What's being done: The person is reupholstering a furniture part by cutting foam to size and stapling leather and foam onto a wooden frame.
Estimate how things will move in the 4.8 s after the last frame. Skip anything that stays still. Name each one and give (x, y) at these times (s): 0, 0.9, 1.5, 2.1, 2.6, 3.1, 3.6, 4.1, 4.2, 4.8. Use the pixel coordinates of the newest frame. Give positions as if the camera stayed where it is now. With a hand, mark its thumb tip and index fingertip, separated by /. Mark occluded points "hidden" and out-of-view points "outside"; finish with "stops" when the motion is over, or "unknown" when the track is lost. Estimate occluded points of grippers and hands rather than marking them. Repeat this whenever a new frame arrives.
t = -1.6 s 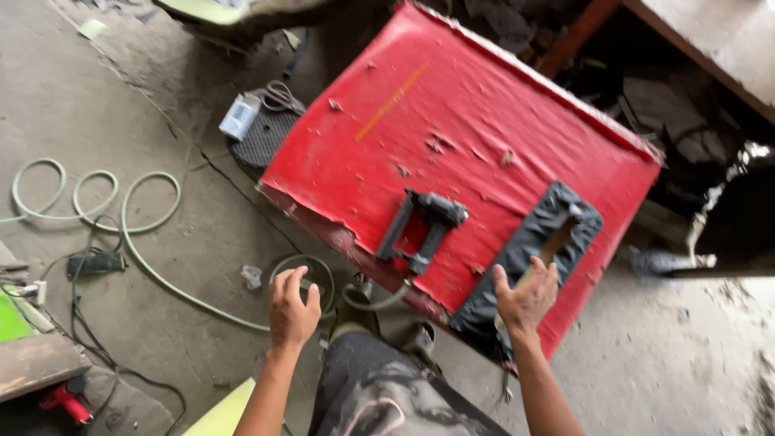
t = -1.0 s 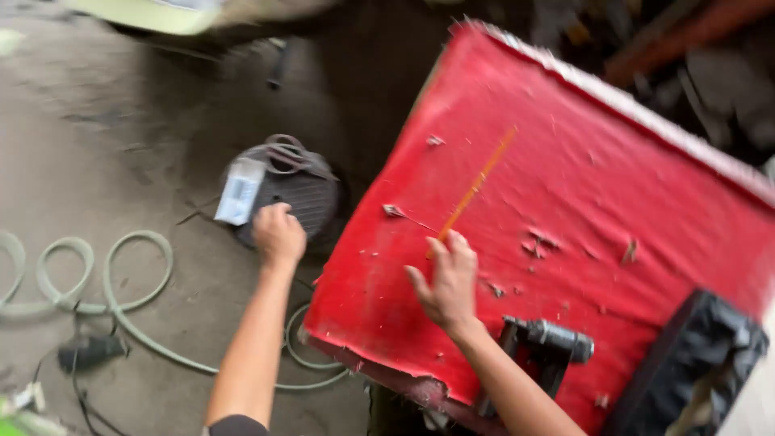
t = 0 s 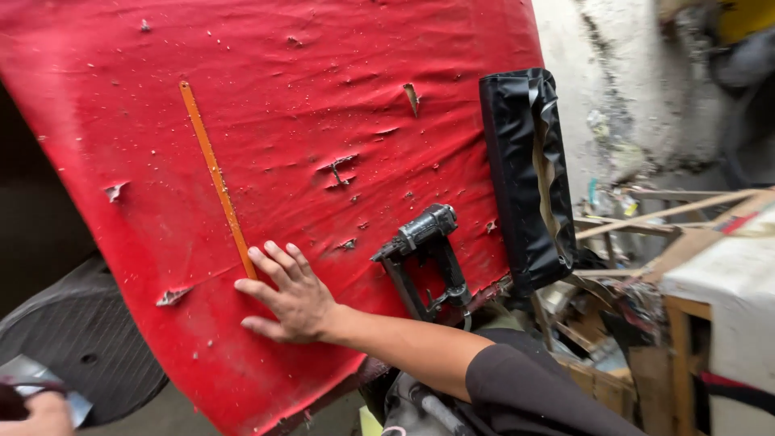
large scissors: (17, 395) (534, 315) (520, 299) (526, 300) (523, 289) (519, 276) (522, 264) (521, 267) (516, 287) (439, 259)
wooden frame covered in black leather: (529, 179) (539, 180) (546, 186) (547, 183) (551, 182) (553, 177) (557, 180) (538, 183) (533, 187) (537, 182)
left hand: (59, 401)/(19, 400) (549, 337)/(528, 332) (531, 318)/(518, 320) (536, 319)/(534, 319) (532, 305)/(527, 305) (527, 293)/(523, 293) (533, 283)/(527, 281) (537, 299)/(523, 294) (537, 318)/(517, 311) (457, 282)/(436, 281)
right hand: (247, 322)/(241, 282) (563, 276)/(557, 278) (555, 285)/(554, 287) (558, 283)/(558, 286) (564, 277)/(564, 281) (568, 277)/(568, 279) (580, 279)/(581, 282) (588, 245)/(575, 223) (574, 249)/(568, 198) (561, 236)/(540, 207)

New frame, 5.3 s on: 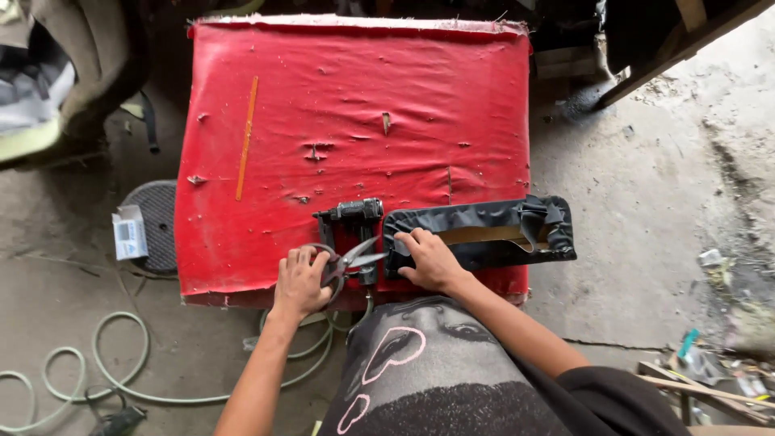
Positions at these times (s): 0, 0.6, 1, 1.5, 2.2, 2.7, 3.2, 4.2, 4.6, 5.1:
large scissors: (341, 263) (346, 273) (376, 265) (389, 262) (397, 259) (462, 251) (485, 247) (404, 301) (428, 313) (419, 306)
wooden frame covered in black leather: (480, 235) (483, 232) (489, 231) (493, 232) (500, 228) (520, 227) (525, 228) (488, 235) (480, 235) (475, 246)
curled black and white leather scrap: hidden hidden hidden hidden hidden (453, 249) (477, 243) hidden hidden hidden
left hand: (327, 284)/(326, 256) (325, 294)/(332, 262) (352, 276)/(365, 252) (375, 273)/(380, 255) (388, 257)/(388, 247) (434, 273)/(441, 251) (475, 252)/(474, 244) (423, 322)/(410, 312) (446, 330)/(454, 313) (434, 317)/(445, 299)
right hand: (403, 268)/(398, 234) (407, 258)/(405, 261) (411, 253)/(404, 258) (407, 256)/(405, 253) (416, 258)/(413, 250) (436, 260)/(434, 252) (442, 268)/(436, 260) (449, 248)/(449, 241) (412, 251)/(420, 248) (422, 271)/(433, 277)

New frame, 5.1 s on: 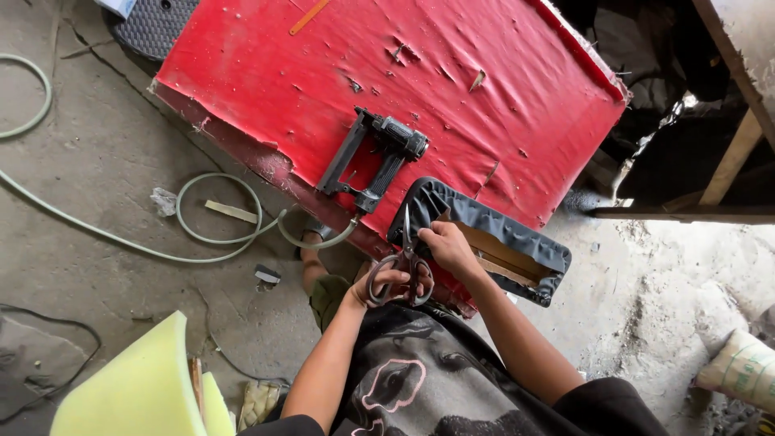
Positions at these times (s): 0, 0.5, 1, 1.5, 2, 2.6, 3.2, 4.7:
large scissors: (407, 259) (393, 259) (382, 266) (322, 113) (328, 110) (328, 110) (328, 110) (367, 315)
black pneumatic staple gun: (373, 157) (373, 157) (373, 157) (373, 157) (362, 149) (371, 230) (359, 151) (381, 147)
left hand: (409, 278)/(427, 269) (397, 286)/(404, 279) (387, 293)/(386, 286) (357, 163)/(345, 134) (355, 184)/(354, 161) (357, 242)/(353, 236) (358, 182)/(354, 153) (366, 340)/(383, 325)
right hand: (419, 233)/(422, 245) (419, 245)/(420, 253) (425, 239)/(424, 245) (416, 219)/(421, 229) (401, 234)/(410, 240) (398, 233)/(407, 237) (402, 246)/(412, 248) (417, 258)/(429, 255)

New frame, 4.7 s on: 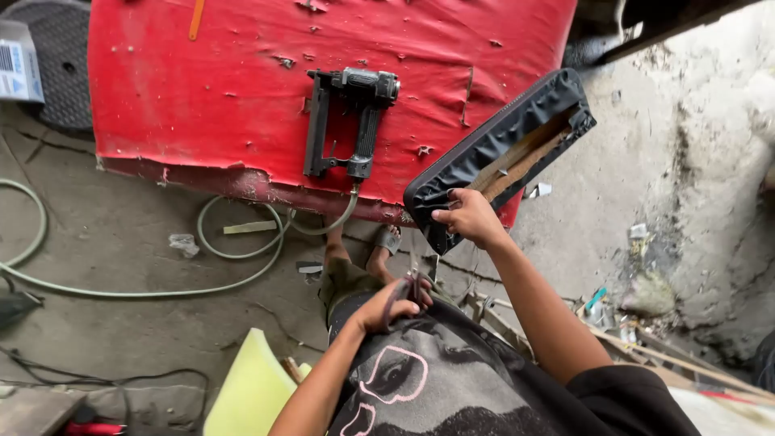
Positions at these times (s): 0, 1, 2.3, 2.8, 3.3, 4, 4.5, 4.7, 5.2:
large scissors: (409, 286) (422, 265) (425, 236) (430, 222) (440, 216) (467, 199) (479, 179) (485, 176) (491, 151)
long black leather strip: hidden hidden (445, 220) (449, 216) (450, 220) (464, 218) (472, 222) (476, 221) (478, 219)
left hand: (418, 308)/(428, 286) (435, 289)/(439, 275) (420, 268)/(426, 270) (423, 253)/(428, 249) (430, 249)/(433, 249) (458, 232)/(457, 228) (469, 209)/(469, 205) (476, 209)/(474, 203) (483, 184)/(481, 179)
right hand: (433, 215)/(444, 205) (437, 233)/(445, 203) (426, 254)/(452, 222) (420, 262)/(431, 245) (417, 275)/(428, 263) (441, 289)/(445, 279) (456, 301)/(456, 290) (462, 304)/(457, 292) (470, 314)/(468, 310)

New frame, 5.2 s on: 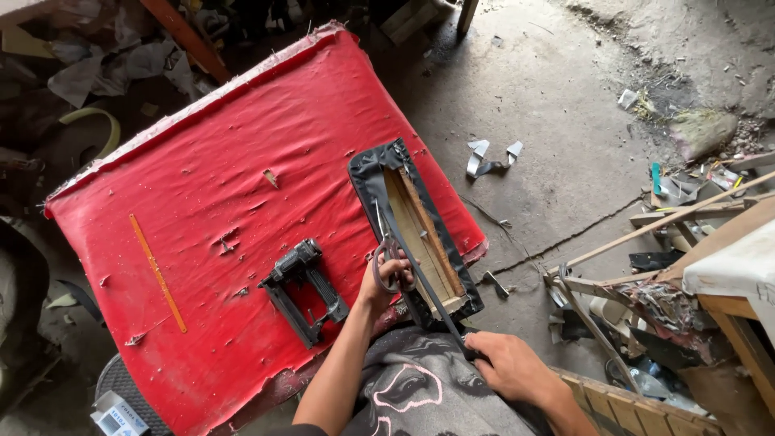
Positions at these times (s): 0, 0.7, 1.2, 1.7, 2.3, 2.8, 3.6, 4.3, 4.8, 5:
large scissors: (386, 245) (371, 223) (365, 218) (352, 240) (348, 267) (336, 257) (335, 271) (328, 283) (332, 290) (328, 294)
wooden frame covered in black leather: (415, 233) (415, 233) (416, 236) (416, 237) (421, 212) (419, 216) (426, 225) (424, 238) stops
long black leather strip: (426, 286) (435, 272) (440, 258) (427, 234) (402, 220) (395, 219) (391, 223) (377, 241) (370, 248) (349, 252)
left hand: (406, 263)/(404, 259) (389, 244)/(395, 235) (379, 237)/(386, 227) (373, 254)/(375, 244) (374, 283)/(380, 266) (356, 275)/(369, 257) (357, 292)/(366, 279) (345, 309)/(357, 297) (352, 312)/(361, 302) (351, 315)/(357, 305)
right hand: (480, 362)/(476, 360) (507, 357)/(500, 351) (515, 330)/(519, 328) (472, 269)/(494, 267) (337, 220)/(354, 208) (342, 227)/(355, 232) (348, 235)/(358, 241) (343, 268)/(355, 270) (341, 281)/(348, 282) (349, 262)/(359, 263)

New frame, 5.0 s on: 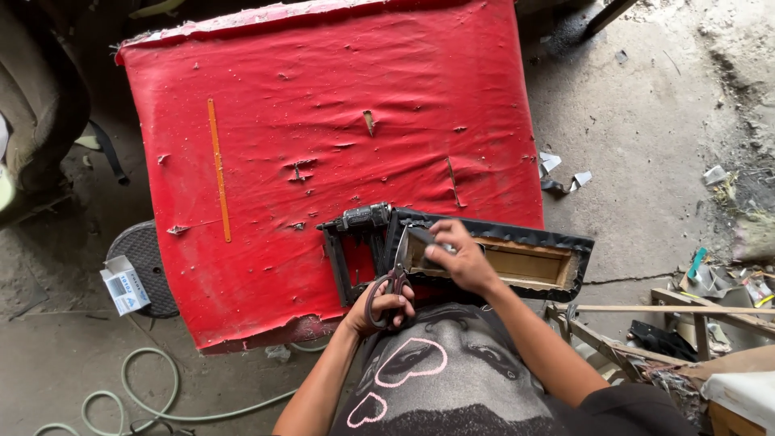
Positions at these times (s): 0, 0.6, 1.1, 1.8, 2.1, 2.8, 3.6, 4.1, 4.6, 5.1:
large scissors: (395, 276) (365, 227) (382, 206) (322, 180) (280, 212) (285, 227) stops
wooden frame covered in black leather: (490, 254) (490, 251) (486, 246) (486, 250) (486, 250) (486, 248) (489, 250) (494, 255) (517, 242) (506, 265)
long black leather strip: (430, 242) (450, 228) (458, 221) (609, 227) (713, 326) hidden hidden hidden hidden hidden
left hand: (405, 302)/(412, 294) (338, 246)/(346, 219) (364, 195)/(368, 192) (315, 203)/(308, 185) (287, 225)/(262, 222) (327, 241)/(317, 230) (378, 261)/(375, 252) (422, 196)/(393, 185) (425, 232)/(417, 230) (472, 264)/(465, 241)
right hand: (427, 253)/(434, 257) (414, 196)/(415, 201) (416, 188)/(423, 198) (669, 225)/(657, 218) (735, 324)/(737, 327) (570, 255)/(581, 257) (500, 245)/(499, 246) (605, 241)/(589, 253) (618, 246)/(613, 242) (566, 258)/(596, 253)

